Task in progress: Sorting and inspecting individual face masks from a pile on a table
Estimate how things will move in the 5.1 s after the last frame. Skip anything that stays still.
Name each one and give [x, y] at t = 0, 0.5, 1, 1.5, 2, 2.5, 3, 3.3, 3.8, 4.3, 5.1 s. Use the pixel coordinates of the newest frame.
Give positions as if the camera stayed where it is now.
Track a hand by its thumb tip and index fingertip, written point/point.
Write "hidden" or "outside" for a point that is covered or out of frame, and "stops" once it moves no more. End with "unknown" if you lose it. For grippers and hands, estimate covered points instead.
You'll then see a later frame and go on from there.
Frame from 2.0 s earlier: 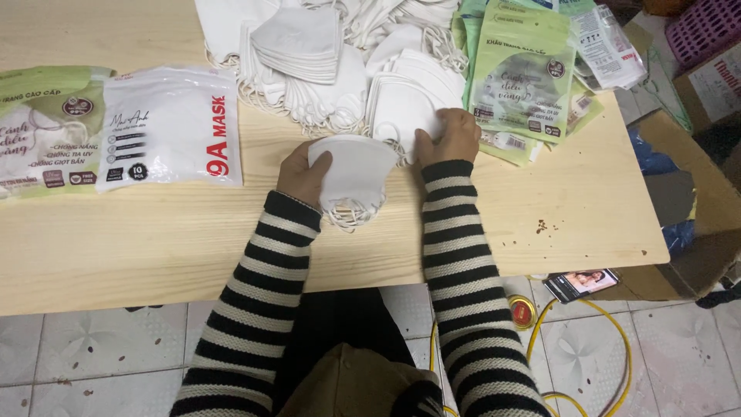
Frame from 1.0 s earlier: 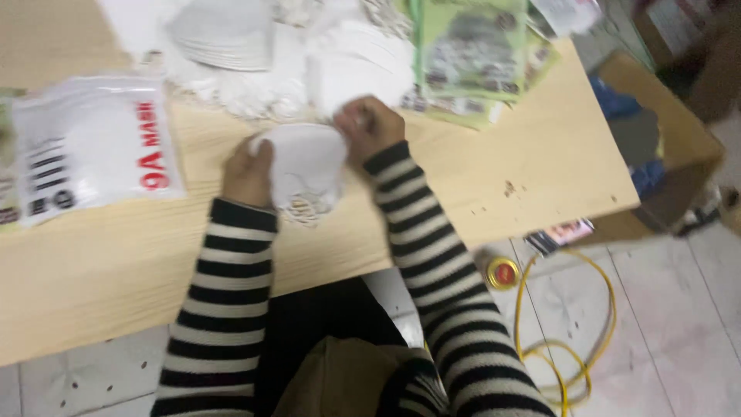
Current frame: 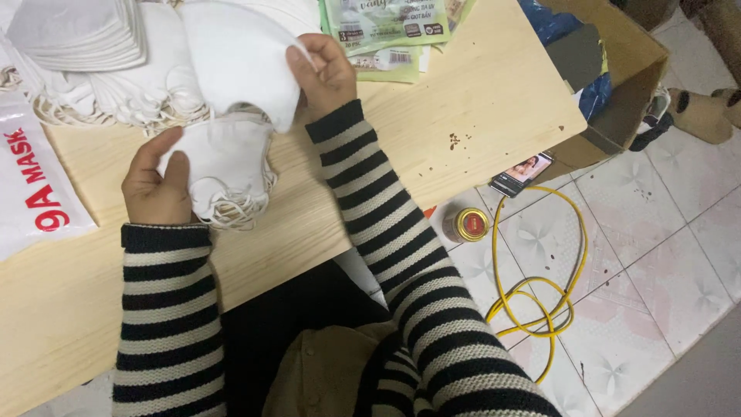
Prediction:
white face mask: [243, 60] [216, 148] [221, 147] [212, 144] [218, 145] [219, 147] hidden hidden hidden hidden hidden
white face mask: hidden [253, 58] [253, 58] [253, 58] [247, 64] [239, 31] [234, 137] [226, 145] [224, 138] [212, 148] [221, 144]
left hand: [181, 154]/[177, 133] [171, 145]/[181, 141] [172, 145]/[170, 131] [162, 147]/[171, 131] [165, 146]/[179, 141] [169, 148]/[182, 141] [170, 150]/[186, 144] [160, 145]/[177, 134] [158, 142]/[181, 143] [145, 138]/[171, 137] [174, 140]/[152, 114]
right hand: [288, 53]/[297, 48] [236, 94]/[239, 91] [281, 80]/[298, 36] [286, 79]/[299, 31] [292, 70]/[294, 65] [294, 34]/[310, 29] [261, 100]/[255, 81] [248, 107]/[250, 92] [243, 103]/[250, 91] [237, 110]/[236, 101] [255, 81]/[254, 78]

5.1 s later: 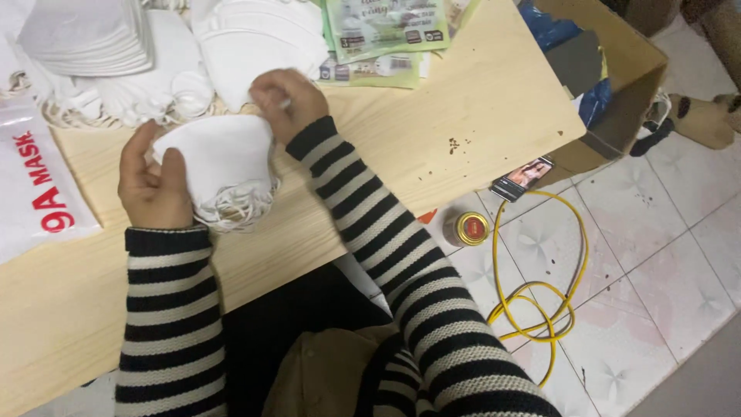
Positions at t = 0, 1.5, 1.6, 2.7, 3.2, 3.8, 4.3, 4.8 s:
stack of white face masks: [220, 168] [230, 174] [229, 177] [150, 144] [201, 161] [210, 164] stops
white face mask: hidden [219, 95] [211, 124] hidden hidden hidden hidden hidden
white face mask: hidden hidden hidden [257, 81] [254, 76] [214, 158] stops
left hand: [173, 150]/[152, 125] [136, 143]/[190, 146] [122, 148]/[182, 147] [109, 151]/[117, 127] [147, 150]/[161, 141] [153, 148]/[177, 152] [157, 152]/[171, 162] [165, 148]/[177, 149]
right hand: [254, 92]/[253, 89] [273, 77]/[268, 66] [260, 89]/[255, 89] [272, 83]/[279, 38] [278, 61]/[279, 50] [218, 135]/[222, 134] [256, 88]/[254, 83] [285, 84]/[299, 41]

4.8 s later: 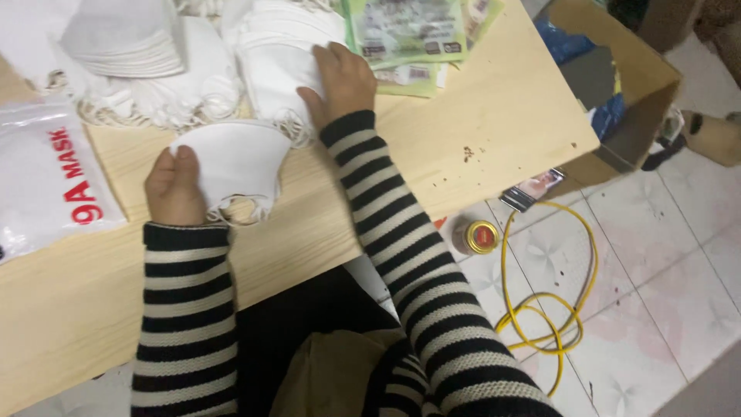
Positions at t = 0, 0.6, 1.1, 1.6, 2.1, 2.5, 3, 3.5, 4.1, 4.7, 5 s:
white face mask: [281, 81] [230, 146] [233, 153] [234, 148] [235, 153] [236, 157] [238, 154] [235, 152] hidden hidden hidden
white face mask: hidden [291, 73] [291, 73] [291, 73] [283, 84] [282, 84] [279, 84] [263, 73] [262, 155] [230, 160] [226, 160]
left hand: [186, 146]/[197, 147] [176, 144]/[193, 152] [187, 143]/[204, 140] [179, 142]/[194, 145] [185, 145]/[190, 177] [187, 147]/[199, 162] [190, 144]/[200, 150] [182, 145]/[196, 155] [170, 143]/[181, 138] [192, 147]/[197, 141] [197, 147]/[197, 134]
right hand: [302, 89]/[318, 48] [251, 121]/[252, 120] [239, 130]/[243, 129] [297, 88]/[320, 50] [310, 86]/[315, 73] [312, 81]/[311, 66] [306, 89]/[317, 51] [297, 66]/[308, 65] [270, 125]/[271, 118] [239, 128]/[241, 111] [303, 78]/[320, 47]

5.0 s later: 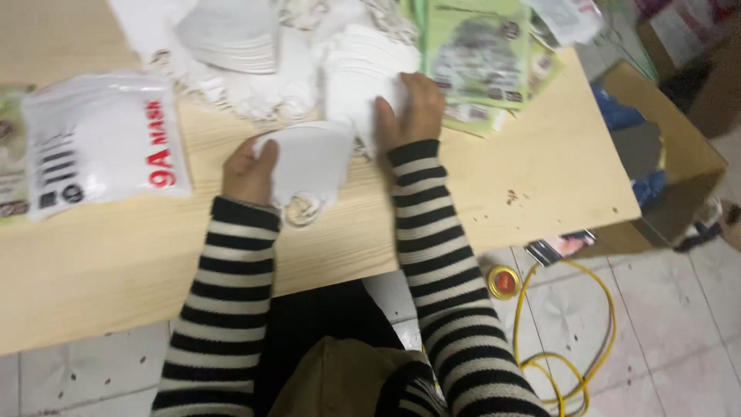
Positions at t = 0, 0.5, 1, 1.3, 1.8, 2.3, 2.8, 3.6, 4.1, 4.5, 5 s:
white face mask: [359, 102] [359, 102] [359, 97] [373, 91] [312, 163] [314, 163] [313, 163] hidden hidden hidden hidden
white face mask: hidden hidden hidden hidden [348, 97] [348, 97] [355, 100] [309, 163] [309, 163] [308, 164] hidden
white face mask: hidden hidden hidden hidden hidden hidden hidden [352, 91] [358, 92] [384, 79] [313, 162]
left hand: [274, 142]/[276, 130] [278, 144]/[279, 132] [276, 143]/[278, 133] [275, 144]/[277, 134] [266, 134]/[270, 135] [273, 145]/[280, 135] [274, 146]/[279, 134] [283, 144]/[282, 132] [280, 149]/[280, 133] [280, 151]/[280, 136] [259, 132]/[279, 132]
right hand: [379, 100]/[402, 76] [375, 114]/[395, 89] [390, 96]/[392, 86] [415, 86]/[411, 75] [336, 132]/[329, 129] [381, 101]/[383, 93] [389, 108]/[401, 105] [333, 139]/[341, 135] [380, 120]/[404, 89] [424, 85]/[434, 89] [336, 138]/[344, 132]

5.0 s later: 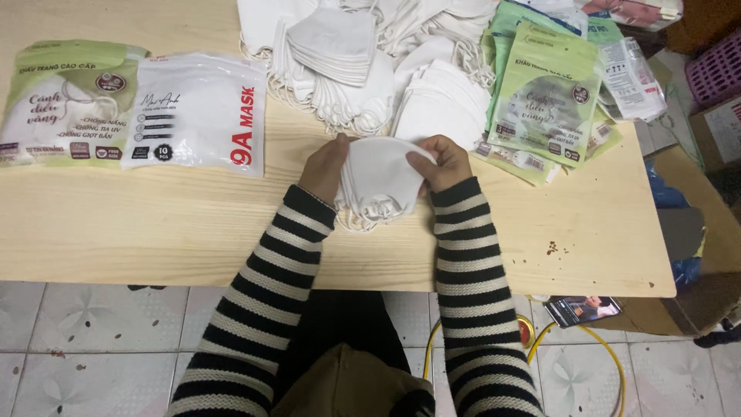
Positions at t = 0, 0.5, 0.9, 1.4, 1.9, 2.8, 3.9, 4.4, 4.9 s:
white face mask: [431, 116] [432, 120] [455, 114] [387, 173] [380, 172] hidden hidden hidden hidden
white face mask: hidden hidden hidden [431, 117] [431, 117] [417, 150] [377, 166] [379, 168] hidden
white face mask: hidden hidden hidden hidden hidden hidden [432, 118] [459, 106] [381, 170]
left hand: [347, 134]/[357, 138] [350, 158]/[341, 120] [353, 163]/[365, 150] [359, 141]/[365, 146] [353, 149]/[359, 142] [344, 140]/[356, 141] [348, 146]/[354, 142] [348, 147]/[354, 145] [348, 145]/[359, 148]
right hand: [407, 155]/[416, 151] [446, 145]/[477, 121] [486, 128]/[490, 131] [408, 154]/[413, 148] [455, 127]/[467, 123] [452, 128]/[460, 124] [447, 144]/[476, 116] [497, 125]/[502, 126] [411, 155]/[415, 150]

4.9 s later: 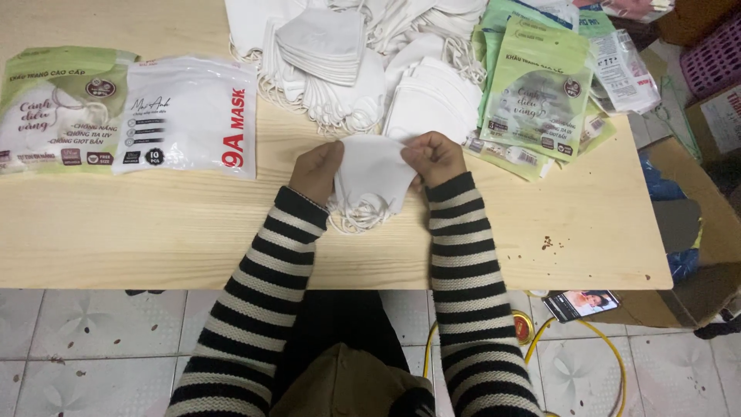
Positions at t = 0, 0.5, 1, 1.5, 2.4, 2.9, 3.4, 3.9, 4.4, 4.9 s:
white face mask: [421, 114] [421, 114] [419, 119] [419, 121] [372, 164] [372, 170] hidden hidden hidden hidden
white face mask: hidden hidden hidden hidden [420, 113] [420, 113] [410, 150] [374, 172] [377, 174] hidden
white face mask: hidden hidden hidden hidden hidden hidden hidden [420, 114] [429, 118] [386, 164]
left hand: [341, 145]/[352, 148] [347, 147]/[353, 146] [347, 147]/[354, 146] [349, 148]/[353, 146] [336, 142]/[348, 147] [330, 144]/[332, 145] [331, 147]/[337, 129] [338, 151]/[339, 128] [343, 162]/[347, 138] [342, 134]/[358, 151]
right hand: [404, 153]/[408, 148] [434, 142]/[464, 115] [452, 131]/[462, 124] [450, 136]/[463, 125] [412, 154]/[415, 140] [406, 157]/[410, 146] [446, 134]/[444, 133] [438, 133]/[446, 128] [472, 121]/[472, 121] [417, 145]/[420, 136]

